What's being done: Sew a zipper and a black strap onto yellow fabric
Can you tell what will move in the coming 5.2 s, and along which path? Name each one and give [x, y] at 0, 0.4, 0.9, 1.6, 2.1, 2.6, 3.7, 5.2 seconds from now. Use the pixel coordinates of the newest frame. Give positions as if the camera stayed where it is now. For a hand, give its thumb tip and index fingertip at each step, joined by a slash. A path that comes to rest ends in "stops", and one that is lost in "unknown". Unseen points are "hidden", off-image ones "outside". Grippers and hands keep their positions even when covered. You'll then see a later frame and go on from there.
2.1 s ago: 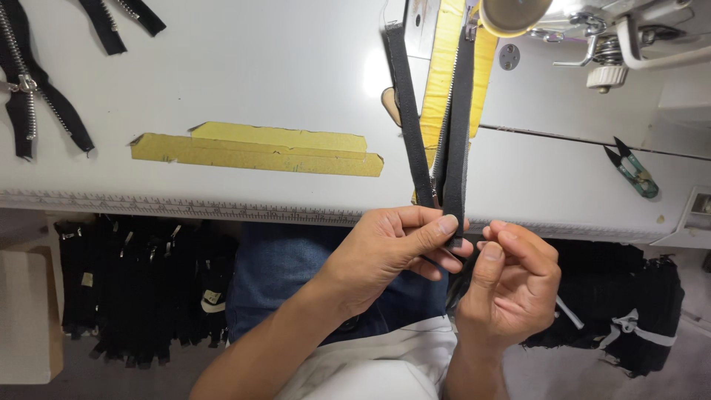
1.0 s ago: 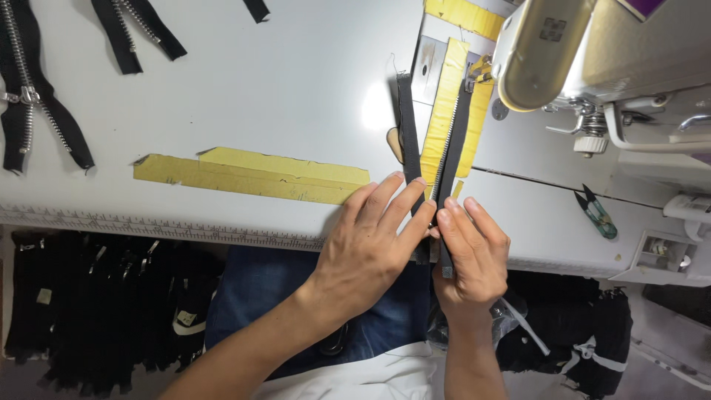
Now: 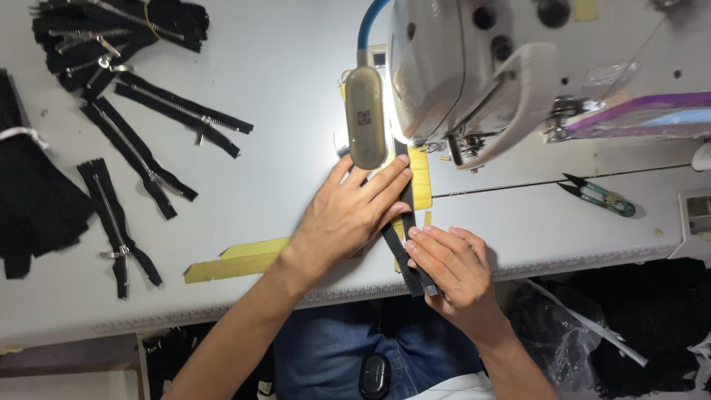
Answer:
black zipper with metal teeth: [389, 228] [392, 233] [392, 235] [380, 222] [389, 215] [391, 212] [394, 188] [388, 221]
black fabric strap: [408, 211] [407, 214] [408, 215] [401, 197] [404, 208] [407, 208] [404, 207] [400, 199]
left hand: [410, 204]/[409, 170] [407, 197]/[410, 169] [408, 197]/[416, 172] [382, 190]/[384, 168] [394, 257]/[395, 233] [401, 253]/[396, 253] [380, 220]/[397, 202] [383, 185]/[393, 177]
right hand: [415, 261]/[407, 245] [414, 260]/[405, 244] [408, 260]/[403, 244] [433, 246]/[424, 232] [414, 256]/[405, 238] [421, 249]/[413, 235] [430, 257]/[405, 239] [413, 226]/[398, 214]

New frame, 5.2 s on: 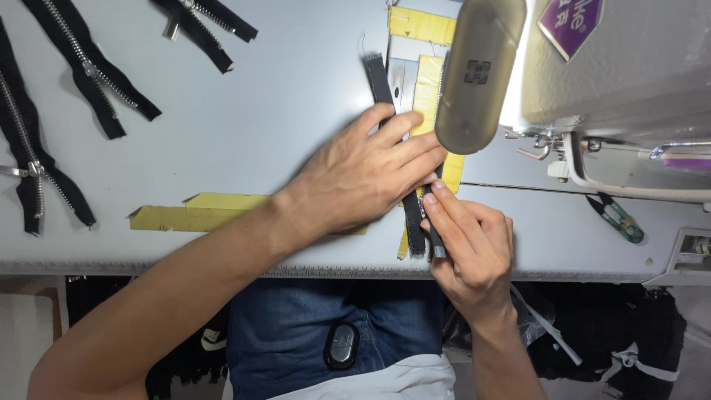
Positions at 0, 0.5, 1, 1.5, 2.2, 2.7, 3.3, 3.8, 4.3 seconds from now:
black zipper with metal teeth: [414, 206] [415, 196] [415, 168] [423, 166] [432, 171] [397, 160] [403, 159] [417, 140] [423, 120]
black fabric strap: [435, 183] [434, 178] [436, 156] [445, 160] [453, 168] [440, 148] [424, 149] [430, 133] [435, 119]
left hand: [424, 164]/[436, 155] [419, 168]/[444, 148] [409, 245]/[424, 226] [419, 206]/[430, 192] [438, 209]/[447, 200] [407, 207]/[414, 197] [389, 213]/[395, 207] [422, 206]/[436, 191] [429, 183]/[432, 166]
right hand: [438, 216]/[427, 199] [428, 216]/[428, 195] [437, 218]/[440, 201] [446, 227]/[451, 220] [478, 212]/[488, 203] [444, 185]/[449, 174] [426, 203]/[419, 180] [440, 211]/[430, 191] [440, 203]/[428, 183]

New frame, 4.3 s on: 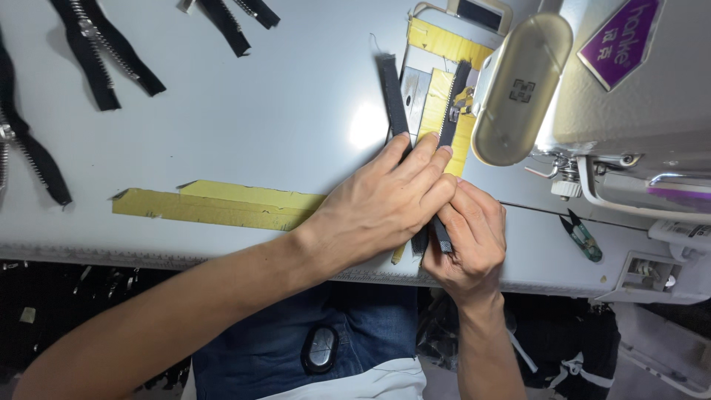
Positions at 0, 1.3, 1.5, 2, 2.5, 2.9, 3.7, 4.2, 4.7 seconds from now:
black zipper with metal teeth: [435, 133] [435, 144] [432, 139] [433, 131] [435, 133] [434, 131] [432, 129] [439, 120] [442, 112]
left hand: [436, 194]/[440, 178] [435, 205]/[428, 185] [431, 198]/[424, 181] [434, 194]/[430, 167] [441, 217]/[430, 167] [439, 207]/[433, 174] [420, 184]/[416, 187] [427, 164]/[434, 152] [435, 173]/[447, 136]
right hand: [443, 213]/[434, 193] [444, 181]/[437, 167] [444, 181]/[438, 166] [448, 179]/[439, 166] [462, 180]/[458, 163] [460, 181]/[454, 163] [458, 195]/[437, 166] [455, 201]/[438, 170] [462, 211]/[442, 169]

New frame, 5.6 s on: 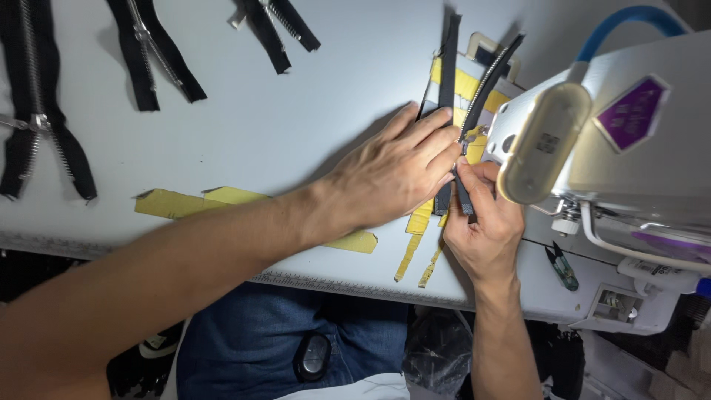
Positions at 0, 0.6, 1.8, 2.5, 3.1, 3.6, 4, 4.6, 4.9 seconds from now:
black zipper with metal teeth: [459, 117] [450, 88] [440, 96] [431, 79] [441, 76] [476, 90] [443, 147] [453, 151] [464, 127]
black fabric strap: [469, 128] [483, 174] [465, 192] [458, 194] [453, 195] hidden hidden hidden [480, 123]
left hand: [450, 172]/[455, 150] [457, 185]/[450, 177] [472, 178]/[458, 167] [452, 159]/[446, 147] [454, 139]/[452, 141] [462, 147]/[458, 149] [455, 130]/[453, 127] [481, 92]/[482, 98] [481, 32]/[512, 26]
right hand: [467, 183]/[462, 159] [480, 170]/[476, 169] [483, 187]/[478, 176] [463, 187]/[466, 178] [455, 183]/[457, 187] [456, 186]/[460, 192] [479, 192]/[481, 189] [451, 199]/[447, 175] [448, 197]/[442, 175]

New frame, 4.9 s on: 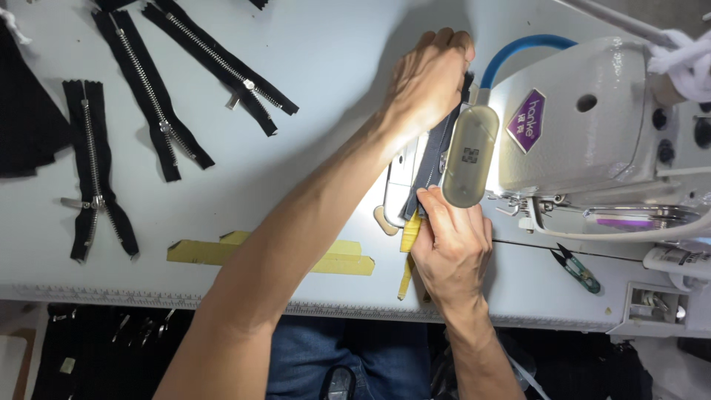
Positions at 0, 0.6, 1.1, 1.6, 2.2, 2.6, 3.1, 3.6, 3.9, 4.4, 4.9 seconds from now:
black zipper with metal teeth: [435, 150] [443, 116] [422, 164] [432, 184] [450, 98] [462, 100] [446, 211] [454, 87] [435, 137] [439, 126] [435, 113]
black fabric strap: [444, 144] [443, 214] [426, 216] [420, 197] [436, 220] [454, 212] [450, 218] [447, 210] [442, 138] [445, 126] [441, 112]
left hand: [438, 69]/[463, 61] [433, 214]/[439, 191] [416, 177]/[426, 155] [449, 149]/[433, 142] [419, 206]/[434, 194] [424, 198]/[456, 189] [432, 201]/[450, 200] [425, 200]/[433, 196] [407, 196]/[428, 185] [413, 199]/[416, 188] [418, 197]/[420, 177]
right hand: [431, 213]/[419, 194] [449, 213]/[444, 204] [432, 219]/[423, 208] [426, 219]/[418, 206] [449, 218]/[438, 203] [469, 216]/[459, 208] [468, 227]/[478, 219] [451, 205]/[446, 193] [443, 216]/[436, 199] [428, 219]/[430, 189] [416, 227]/[434, 179]

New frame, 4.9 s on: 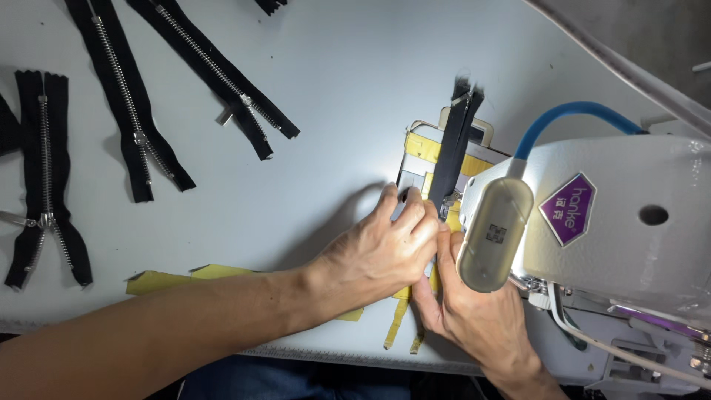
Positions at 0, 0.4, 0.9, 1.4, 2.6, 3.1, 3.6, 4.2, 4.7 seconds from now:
black zipper with metal teeth: [451, 156] [455, 146] [454, 146] [377, 117] [321, 282] [333, 280] [321, 275] outside outside
black fabric strap: [459, 156] [463, 148] [465, 149] [390, 99] [317, 295] [331, 293] [326, 290] outside hidden
left hand: [424, 245]/[428, 222] [423, 222]/[434, 200] [427, 196]/[440, 178] [379, 149]/[386, 113] [289, 320]/[280, 278] [301, 318]/[296, 278] [305, 273]/[292, 260] outside outside
right hand: [417, 274]/[442, 225] [407, 264]/[449, 219] [427, 279]/[460, 246] [405, 353]/[431, 328] [290, 335]/[313, 287] [362, 335]/[381, 293] [384, 311]/[398, 275] outside outside/[38, 382]

